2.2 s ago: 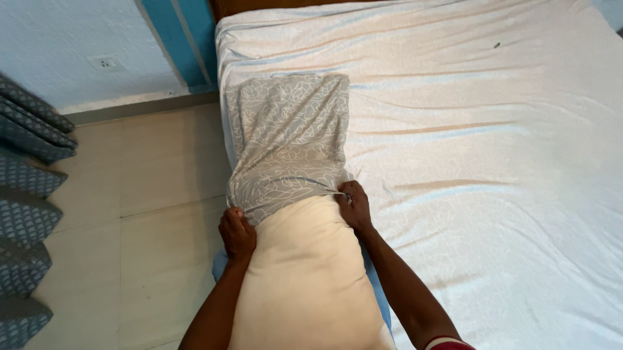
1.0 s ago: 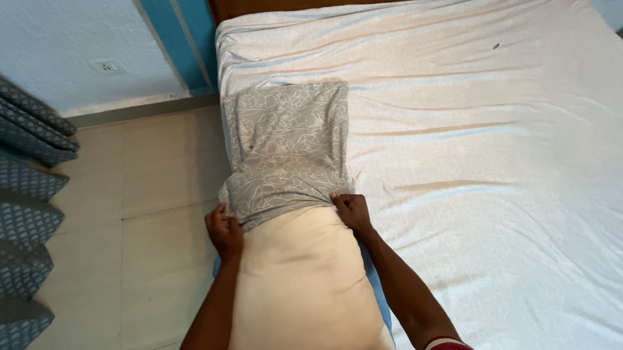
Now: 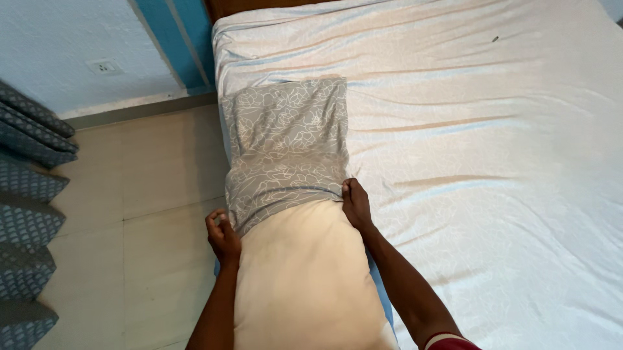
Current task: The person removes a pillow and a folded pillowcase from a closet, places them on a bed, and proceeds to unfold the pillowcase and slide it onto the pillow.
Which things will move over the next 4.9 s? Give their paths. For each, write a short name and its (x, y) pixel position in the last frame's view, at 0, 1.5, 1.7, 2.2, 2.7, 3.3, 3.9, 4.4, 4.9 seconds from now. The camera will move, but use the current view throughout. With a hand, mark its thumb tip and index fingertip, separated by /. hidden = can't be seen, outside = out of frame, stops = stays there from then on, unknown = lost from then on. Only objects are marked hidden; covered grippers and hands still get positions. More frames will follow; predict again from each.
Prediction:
gray floral pillowcase: (286, 149) (288, 161) (287, 158) (285, 157) (284, 158) (280, 157) (280, 163) stops
left hand: (221, 216)/(222, 214) (244, 215)/(240, 215) (242, 213)/(232, 204) (247, 212)/(247, 211) (267, 217)/(261, 213) (273, 215)/(267, 210) (271, 214)/(263, 215) (269, 214)/(265, 218) (266, 216)/(262, 200)
right hand: (345, 186)/(344, 186) (332, 190)/(337, 197) (333, 192)/(339, 203) (332, 191)/(337, 197) (297, 212)/(293, 199) (298, 210)/(308, 211) (291, 218)/(295, 201) (295, 213)/(297, 198) (296, 212)/(306, 209)

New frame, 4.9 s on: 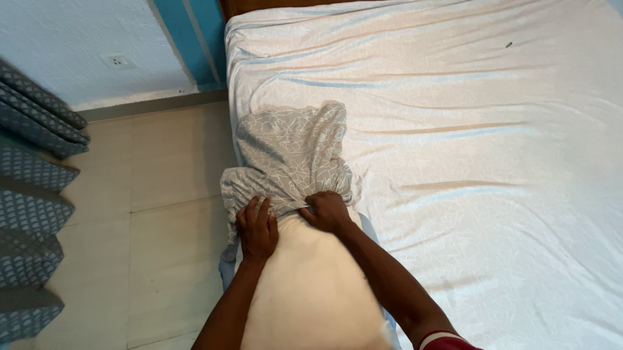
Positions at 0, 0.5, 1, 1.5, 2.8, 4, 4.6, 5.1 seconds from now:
gray floral pillowcase: (289, 165) (290, 166) (289, 168) (292, 165) (290, 161) (325, 91) (313, 95) (314, 107)
cream pillow: (311, 282) (310, 282) (307, 283) (306, 278) (301, 264) (328, 137) (317, 143) (327, 165)
left hand: (272, 215)/(268, 198) (269, 211)/(267, 209) (267, 209)/(267, 211) (254, 205)/(252, 193) (239, 202)/(238, 212) (308, 107)/(289, 110) (294, 111)/(276, 113) (289, 128)/(269, 132)
right hand: (301, 212)/(311, 208) (301, 212)/(311, 209) (298, 211)/(305, 196) (319, 189)/(321, 180) (331, 176)/(338, 195) (354, 120)/(359, 116) (345, 129)/(351, 127) (361, 119)/(369, 124)

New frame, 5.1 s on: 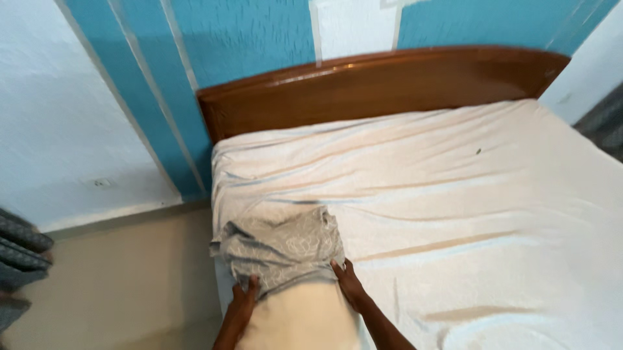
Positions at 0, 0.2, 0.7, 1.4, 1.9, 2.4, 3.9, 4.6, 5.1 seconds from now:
gray floral pillowcase: (282, 249) (281, 265) (278, 285) (278, 288) (276, 284) (277, 293) (274, 273) (272, 278) (266, 291)
cream pillow: (300, 315) (302, 328) (304, 337) (305, 337) (301, 342) outside outside outside outside
left hand: (255, 277)/(236, 279) (259, 294)/(239, 294) (258, 307)/(235, 307) (258, 309)/(232, 308) (257, 314)/(231, 308) (281, 315)/(251, 294) (272, 310)/(248, 289) (255, 306)/(240, 298) (255, 332)/(244, 303)
right hand: (332, 261)/(341, 257) (332, 276)/(343, 270) (332, 302)/(343, 298) (333, 306)/(345, 303) (335, 306)/(337, 305) (342, 304)/(334, 307) (281, 312)/(290, 299) (293, 324)/(294, 315) outside/(281, 348)

